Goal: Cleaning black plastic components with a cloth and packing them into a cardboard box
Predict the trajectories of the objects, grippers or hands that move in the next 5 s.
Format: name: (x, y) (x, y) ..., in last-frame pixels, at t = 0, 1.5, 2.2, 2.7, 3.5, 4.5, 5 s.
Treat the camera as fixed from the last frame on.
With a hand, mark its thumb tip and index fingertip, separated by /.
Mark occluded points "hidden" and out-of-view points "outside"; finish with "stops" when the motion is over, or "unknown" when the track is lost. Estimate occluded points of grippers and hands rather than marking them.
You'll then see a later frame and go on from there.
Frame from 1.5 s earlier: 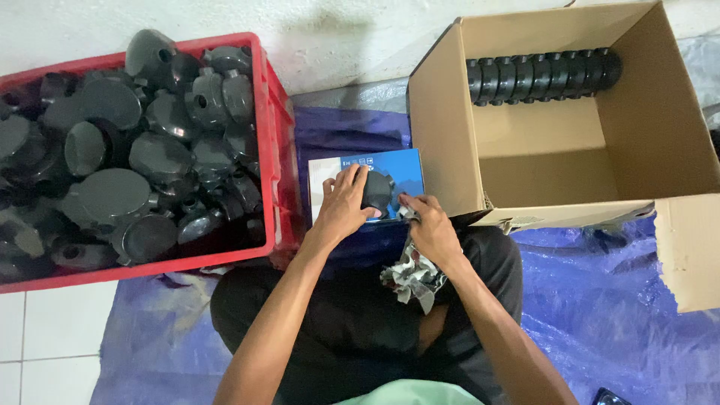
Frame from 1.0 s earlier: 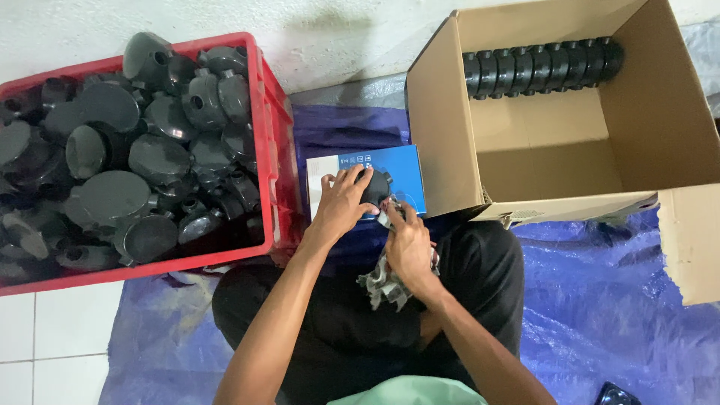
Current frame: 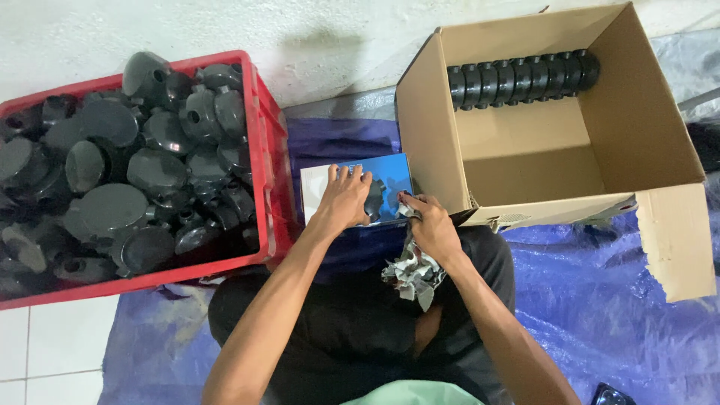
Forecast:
crumpled grey-white cloth: (414, 267) (399, 252) (417, 239) (421, 236) (409, 248) (410, 245) (414, 242)
left hand: (365, 221)/(367, 179) (358, 231)/(354, 191) (361, 231)/(364, 189) (364, 231)/(367, 186) (359, 228)/(370, 192) (353, 235)/(367, 213) (370, 231)/(376, 211)
right hand: (413, 218)/(399, 197) (388, 204)/(360, 188) (393, 208)/(366, 196) (385, 222)/(371, 202) (401, 209)/(375, 192) (394, 212)/(364, 204) (399, 207)/(368, 197)

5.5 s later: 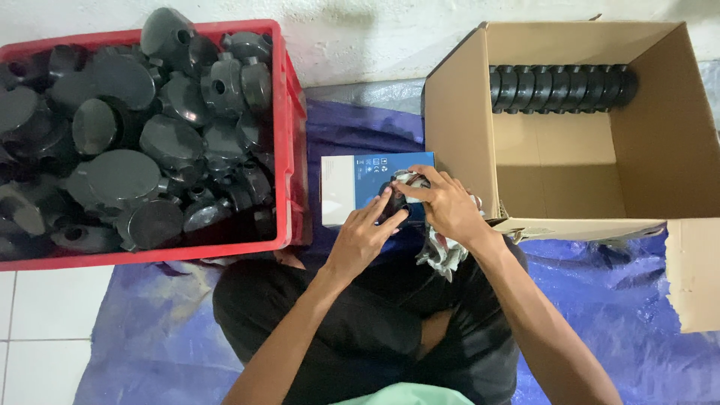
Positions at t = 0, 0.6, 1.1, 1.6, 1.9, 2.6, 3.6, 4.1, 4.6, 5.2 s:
crumpled grey-white cloth: (442, 240) (437, 241) (429, 251) (426, 257) (431, 259) (437, 251) (432, 253) (427, 256) (430, 258) (440, 257)
left hand: (397, 227)/(406, 212) (392, 228)/(404, 215) (386, 225)/(400, 204) (386, 228)/(398, 207) (392, 237)/(383, 178) (386, 221)/(388, 171) (385, 211)/(401, 172) (403, 215)/(401, 175) (409, 225)/(399, 175) (409, 234)/(405, 185)
right hand: (428, 199)/(395, 187) (425, 200)/(393, 184) (423, 210)/(389, 192) (420, 212)/(386, 192) (423, 217)/(390, 198) (431, 214)/(398, 196) (438, 203)/(421, 174) (430, 206)/(419, 177) (437, 217)/(417, 185) (438, 212)/(430, 183)

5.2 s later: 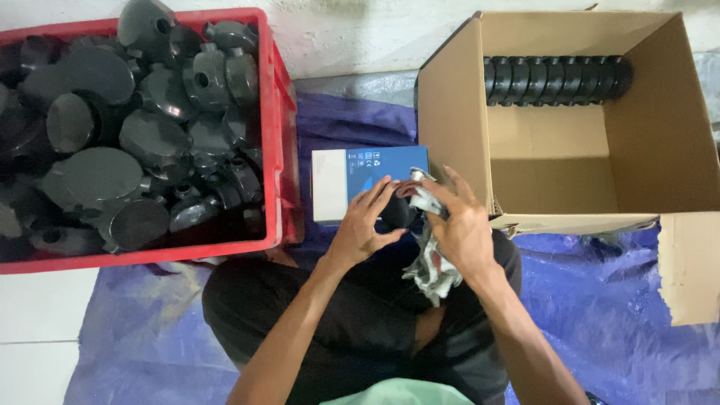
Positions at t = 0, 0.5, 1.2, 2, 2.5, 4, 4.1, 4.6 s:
crumpled grey-white cloth: (433, 256) (442, 252) (444, 253) (443, 257) (453, 254) (404, 263) (403, 261) (388, 253)
left hand: (402, 233)/(398, 183) (402, 226)/(400, 183) (395, 233)/(399, 194) (390, 234)/(389, 193) stops
right hand: (432, 211)/(423, 182) (431, 220)/(413, 191) (432, 221)/(406, 200) (427, 227)/(403, 207) (431, 224)/(404, 214) (406, 203)/(399, 194) (398, 204)/(403, 195) (414, 223)/(407, 214)

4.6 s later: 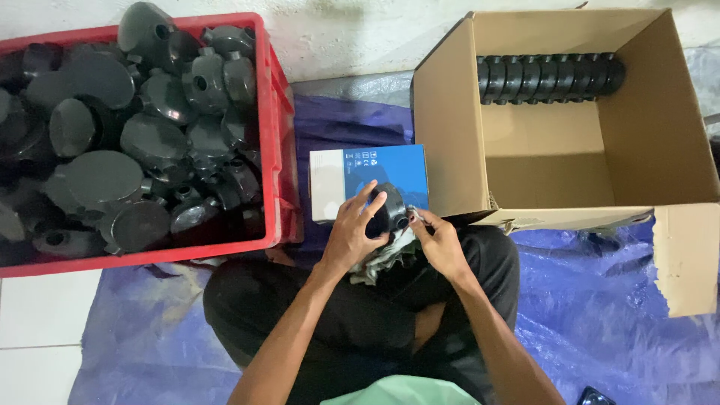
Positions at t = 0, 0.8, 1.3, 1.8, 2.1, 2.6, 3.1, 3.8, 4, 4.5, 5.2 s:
crumpled grey-white cloth: (387, 250) (401, 241) (409, 242) (418, 237) (411, 229) (409, 232) (405, 233) (404, 244) (406, 239) (410, 235) (407, 251)
left hand: (385, 230)/(387, 193) (387, 234)/(388, 195) (383, 230)/(388, 190) (384, 228)/(387, 188) (381, 228)/(384, 186) stops
right hand: (412, 219)/(405, 211) (385, 246)/(410, 202) (414, 231)/(404, 210) (422, 222)/(402, 209) (419, 218)/(397, 207) (414, 221)/(391, 209) (411, 221)/(389, 205) (415, 242)/(392, 225) (412, 224)/(391, 207) (412, 214)/(387, 197) (419, 235)/(392, 218)

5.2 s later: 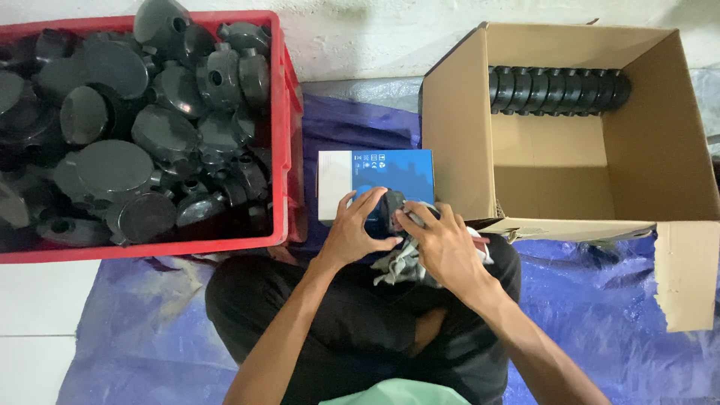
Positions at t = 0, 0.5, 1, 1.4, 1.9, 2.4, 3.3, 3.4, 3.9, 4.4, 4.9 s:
black round plastic component: (386, 214) (394, 207) (390, 195) (389, 195) (387, 193) (387, 194) stops
crumpled grey-white cloth: (414, 254) (418, 254) (412, 229) (412, 228) (406, 233) (404, 234) (410, 240) (409, 246) stops
left hand: (397, 240)/(388, 189) (405, 234)/(393, 180) (392, 229)/(390, 173) (390, 229)/(390, 172) (391, 225)/(384, 170) (386, 228)/(384, 173) (390, 230)/(390, 179) (389, 228)/(389, 180) (388, 230)/(387, 180) stops
right hand: (427, 240)/(400, 221) (431, 223)/(412, 202) (412, 219)/(407, 201) (416, 221)/(408, 202) (409, 229)/(401, 206) (407, 227)/(396, 197) (411, 225)/(401, 196) (413, 230)/(403, 201) (411, 234)/(399, 203) stops

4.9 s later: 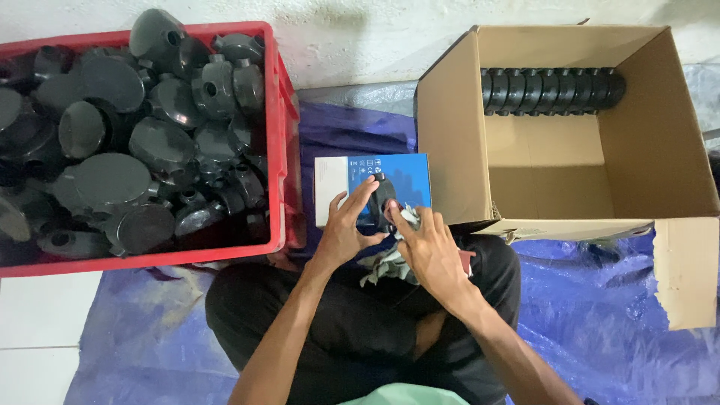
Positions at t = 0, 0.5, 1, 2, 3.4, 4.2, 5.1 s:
crumpled grey-white cloth: (401, 252) (402, 251) (400, 246) (397, 242) (402, 241) (411, 233) (416, 251)
left hand: (384, 236)/(377, 183) (394, 237)/(385, 190) (393, 231)/(381, 176) (396, 215)/(376, 173) (382, 233)/(379, 188) (390, 235)/(388, 192) (389, 233)/(380, 191)
right hand: (404, 243)/(390, 209) (406, 237)/(394, 207) (406, 233)/(394, 203) (403, 227)/(391, 198) (412, 229)/(396, 200) (410, 220)/(422, 217) (406, 254)/(406, 218)

